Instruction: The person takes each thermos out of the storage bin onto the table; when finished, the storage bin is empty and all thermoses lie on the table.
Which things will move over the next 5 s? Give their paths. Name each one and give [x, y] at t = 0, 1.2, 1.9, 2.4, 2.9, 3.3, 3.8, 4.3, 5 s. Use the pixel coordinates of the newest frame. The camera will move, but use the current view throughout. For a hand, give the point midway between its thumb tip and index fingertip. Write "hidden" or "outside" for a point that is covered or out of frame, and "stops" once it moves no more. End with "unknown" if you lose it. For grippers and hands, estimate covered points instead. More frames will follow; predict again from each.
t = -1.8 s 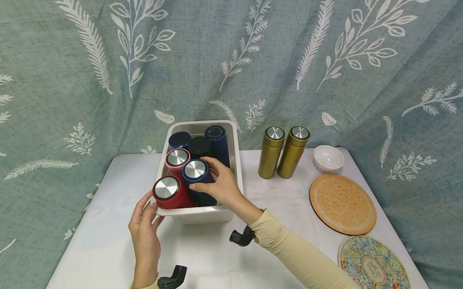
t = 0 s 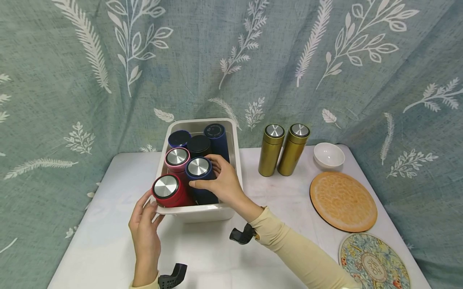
navy blue thermos with silver top: [202, 182] [206, 172] [221, 154] [228, 146] [239, 139] [247, 134] [253, 133] [251, 142] [248, 148]
right hand: [190, 170] [195, 154] [210, 133] [219, 123] [231, 114] [242, 106] [249, 107] [245, 115] [240, 124]

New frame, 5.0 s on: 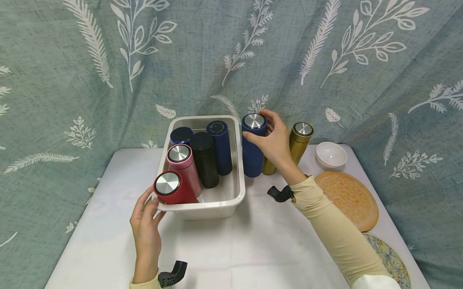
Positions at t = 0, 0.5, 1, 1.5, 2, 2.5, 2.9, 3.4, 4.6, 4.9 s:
right hand: [244, 122] [240, 130] [241, 134] [239, 136] [240, 136] [239, 135] [236, 133] [218, 149] [180, 181] [175, 182]

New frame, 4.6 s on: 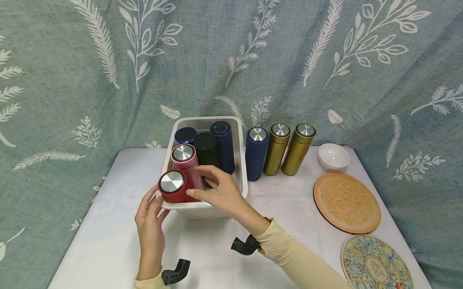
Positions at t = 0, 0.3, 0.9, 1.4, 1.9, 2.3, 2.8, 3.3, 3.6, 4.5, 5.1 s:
red thermos: [180, 189] [180, 189] [180, 188] [180, 188] [180, 187] [182, 186] [185, 185] [186, 182] [188, 181] [199, 173] [211, 165]
right hand: [185, 180] [180, 181] [168, 185] [163, 186] [163, 186] [166, 184] [169, 183] [170, 178] [175, 173] [185, 161] [198, 146]

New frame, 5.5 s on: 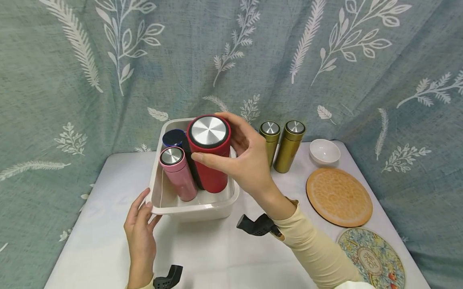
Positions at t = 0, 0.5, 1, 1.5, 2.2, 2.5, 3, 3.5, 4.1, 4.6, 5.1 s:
red thermos: [211, 157] [234, 151] [266, 144] [265, 150] [283, 170] [288, 173] [289, 169] [292, 169] stops
right hand: [198, 137] [223, 128] [257, 121] [274, 127] [290, 140] [292, 145] stops

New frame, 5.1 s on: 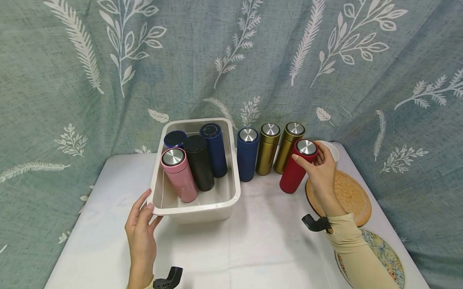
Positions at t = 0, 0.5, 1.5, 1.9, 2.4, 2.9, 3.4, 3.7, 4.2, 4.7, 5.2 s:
right hand: [295, 148] [298, 144] [268, 140] [243, 152] [221, 160] [207, 162] [199, 155] [198, 150] [196, 147] [192, 146] [191, 145]

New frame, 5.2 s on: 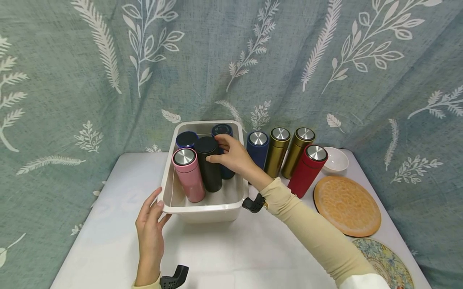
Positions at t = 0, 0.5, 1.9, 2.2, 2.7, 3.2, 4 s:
black thermos: [210, 165] [210, 165] [210, 167] [210, 168] [211, 168] [212, 161] [227, 149]
right hand: [203, 146] [198, 144] [195, 149] [196, 150] [197, 149] [199, 140] [217, 125]

